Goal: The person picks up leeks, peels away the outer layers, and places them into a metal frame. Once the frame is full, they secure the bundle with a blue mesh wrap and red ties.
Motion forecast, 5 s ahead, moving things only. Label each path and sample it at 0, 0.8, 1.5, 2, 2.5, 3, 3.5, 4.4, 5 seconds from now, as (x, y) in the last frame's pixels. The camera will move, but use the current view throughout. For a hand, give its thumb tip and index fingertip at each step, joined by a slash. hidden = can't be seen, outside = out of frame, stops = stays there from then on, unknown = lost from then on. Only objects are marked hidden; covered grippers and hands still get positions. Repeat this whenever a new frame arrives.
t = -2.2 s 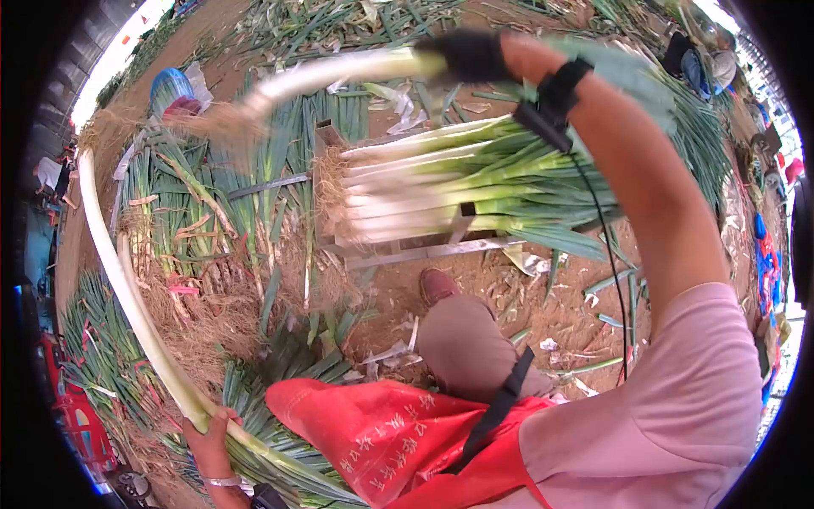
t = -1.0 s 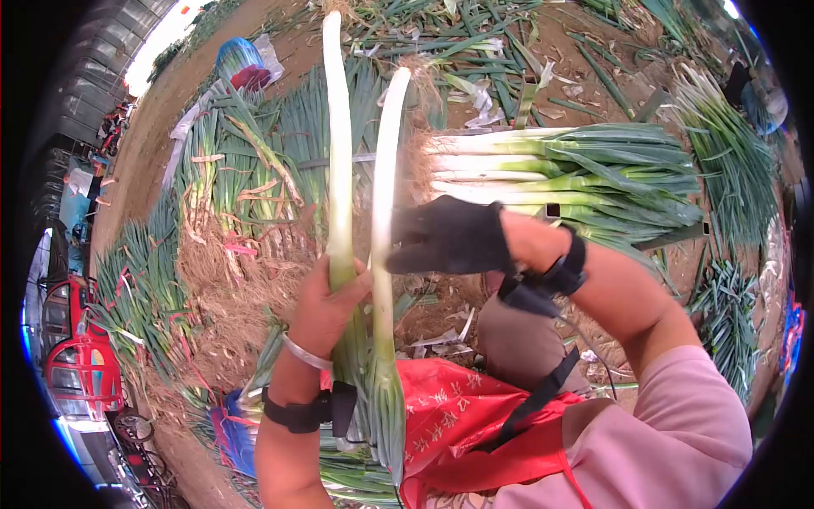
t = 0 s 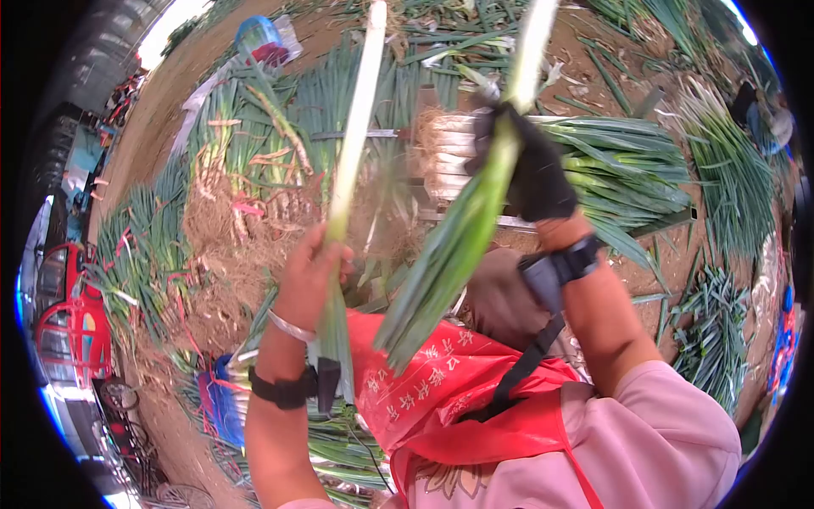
long straight leek with green leaves: (511, 127) (559, 145) (560, 150) (560, 150) (560, 150) (560, 150) (560, 150) (560, 150) hidden
slender leek with green leaves: (337, 229) (311, 210) outside (552, 48) (568, 104) (556, 105) (552, 119) (538, 109) hidden
left hand: (334, 243)/(342, 229) (309, 209)/(319, 208) outside (481, 42)/(499, 41) (501, 128)/(494, 116) (487, 132)/(472, 113) (487, 134)/(471, 118) (443, 166)/(445, 149) (305, 299)/(298, 289)
right hand: (528, 115)/(487, 102) (558, 158)/(550, 142) (472, 53)/(446, 16) (591, 58)/(579, 37) (605, 107)/(587, 93) (590, 101)/(568, 89) (570, 115)/(560, 110) (549, 164)/(535, 140) (539, 141)/(532, 121)

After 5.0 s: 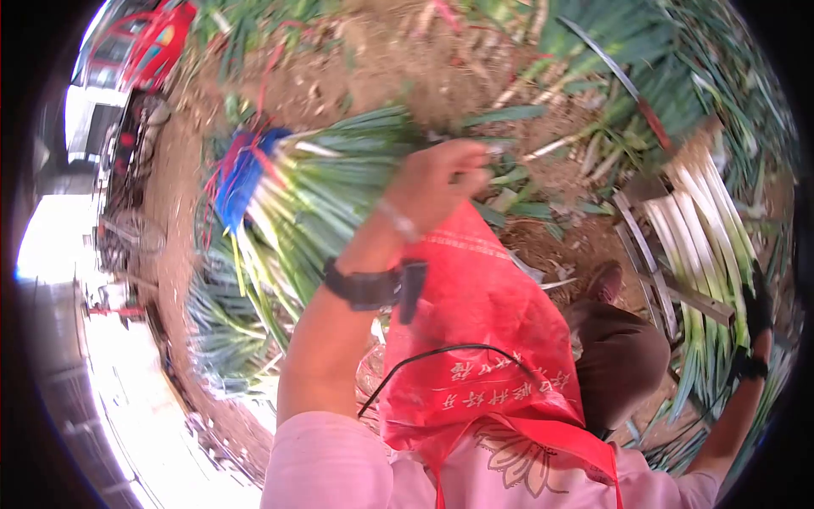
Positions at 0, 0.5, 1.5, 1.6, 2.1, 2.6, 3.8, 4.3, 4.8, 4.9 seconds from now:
long leek with broad green leaves: hidden hidden hidden hidden (293, 257) (250, 325) (496, 347) (736, 405) hidden hidden
thin leek with pale green neck: hidden hidden hidden hidden (290, 250) (225, 294) (415, 317) (388, 323) (490, 180) (512, 156)
thick leek with bushy roots: hidden hidden hidden hidden (282, 259) (230, 340) (364, 379) (361, 390) (422, 285) (443, 265)
left hand: (483, 176)/(480, 153) (296, 285)/(285, 289) (281, 233)/(270, 248) (279, 239)/(269, 252) (293, 253)/(282, 260) (224, 340)/(242, 298) (410, 345)/(386, 299) (385, 354)/(369, 318) (479, 229)/(464, 190) (490, 218)/(475, 184)
right hand: (750, 286)/(758, 264) (713, 177)/(706, 150) (537, 163)/(538, 145) (547, 173)/(543, 155) (559, 170)/(556, 156) (413, 225)/(407, 195) (502, 387)/(509, 366) (743, 348)/(747, 328) unknown

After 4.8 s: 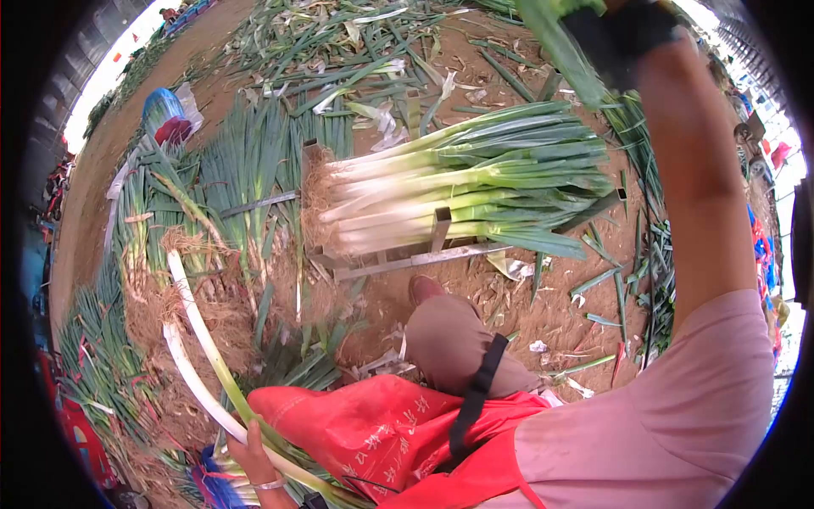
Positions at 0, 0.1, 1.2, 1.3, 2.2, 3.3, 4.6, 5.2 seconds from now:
long leek with broad green leaves: (541, 13) (421, 33) (459, 178) stops
thin leek with pale green neck: (235, 394) (232, 375) (229, 322) (230, 317) (612, 97) (434, 131) (425, 137) hidden
thick leek with bushy roots: (270, 456) (265, 441) (235, 380) (233, 384) (235, 448) (261, 374) hidden (428, 283)
left hand: (251, 416)/(239, 407) (250, 407)/(240, 399) (231, 347)/(224, 334) (230, 342)/(225, 327) (209, 407)/(204, 398) (255, 330)/(249, 323) unknown
right hand: (448, 1)/outside (436, 62)/(416, 34) (438, 102)/(429, 86) (417, 145)/(405, 130) outside (443, 132)/(429, 114) unknown

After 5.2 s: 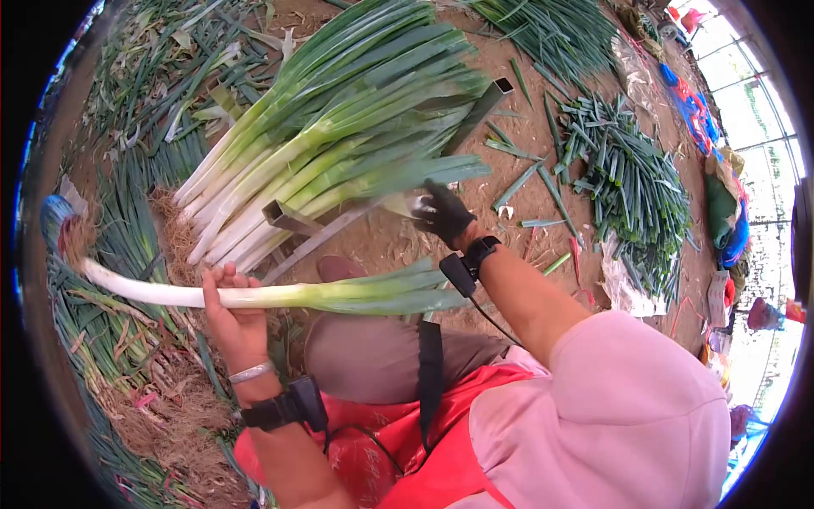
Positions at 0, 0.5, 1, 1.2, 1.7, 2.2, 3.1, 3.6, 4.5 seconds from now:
thick leek with bushy roots: (295, 296) (281, 280) (292, 283) (289, 284) (266, 276) (390, 173) (398, 116) (352, 96) (285, 106)
left hand: (210, 273)/(221, 277) (243, 253)/(245, 254) (258, 256)/(260, 256) (257, 257)/(259, 257) (202, 274)/(218, 271) (239, 267)/(257, 248) (231, 272)/(222, 272) (241, 262)/(230, 250) (246, 248)/(243, 230)
right hand: (427, 182)/(421, 188) (418, 145)/(430, 142) (419, 141)/(418, 146) (418, 137)/(415, 137) (414, 190)/(423, 176) (410, 188)/(365, 158) (419, 122)/(391, 96) (349, 111)/(321, 91) (332, 183)/(313, 167)

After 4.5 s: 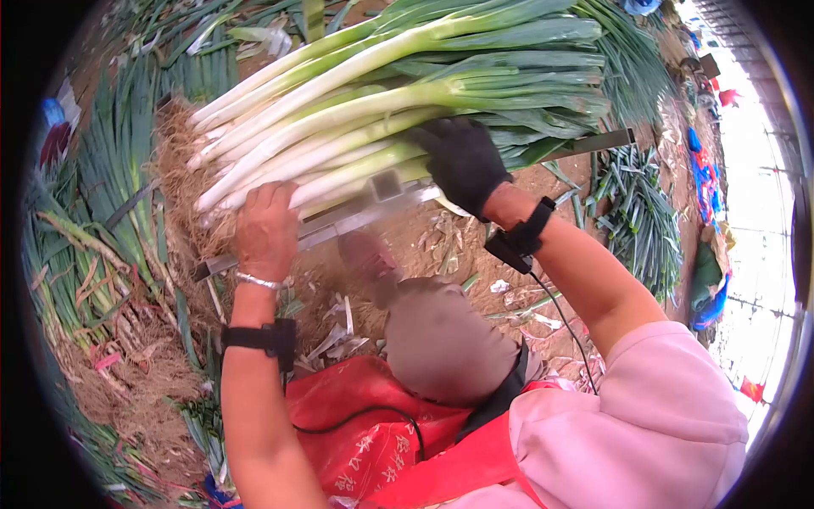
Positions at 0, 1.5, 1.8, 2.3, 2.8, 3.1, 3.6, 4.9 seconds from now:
left hand: (291, 212)/(293, 186) (292, 231)/(285, 207) (278, 238)/(279, 218) (283, 231)/(280, 213) (286, 228)/(284, 210) (284, 229)/(279, 210) (209, 486)/(204, 472) (280, 498)/outside
right hand: (431, 163)/(415, 136) (471, 135)/(440, 113) (455, 127)/(424, 104) (439, 139)/(414, 127) (377, 160)/(371, 155) (422, 148)/(413, 124) (445, 76)/(425, 57) (227, 432)/(217, 426)

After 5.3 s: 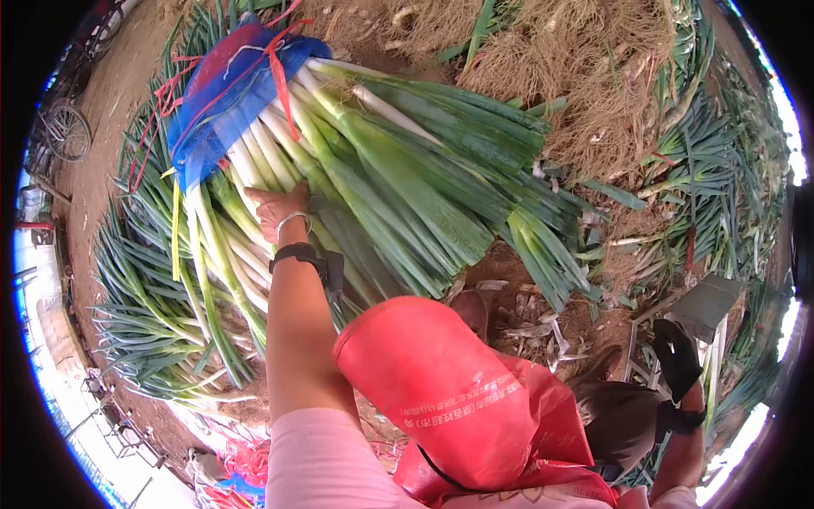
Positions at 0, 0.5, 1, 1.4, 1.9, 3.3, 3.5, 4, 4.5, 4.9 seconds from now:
bunch of three leeks: (277, 201) (269, 310) outside hidden hidden (693, 399) (694, 404) (694, 409) (695, 412) (699, 414)
left hand: (304, 187)/(245, 190) (277, 328)/(264, 308) outside unknown
right hand: (659, 343)/(660, 327) (650, 343)/(651, 322) outside unknown

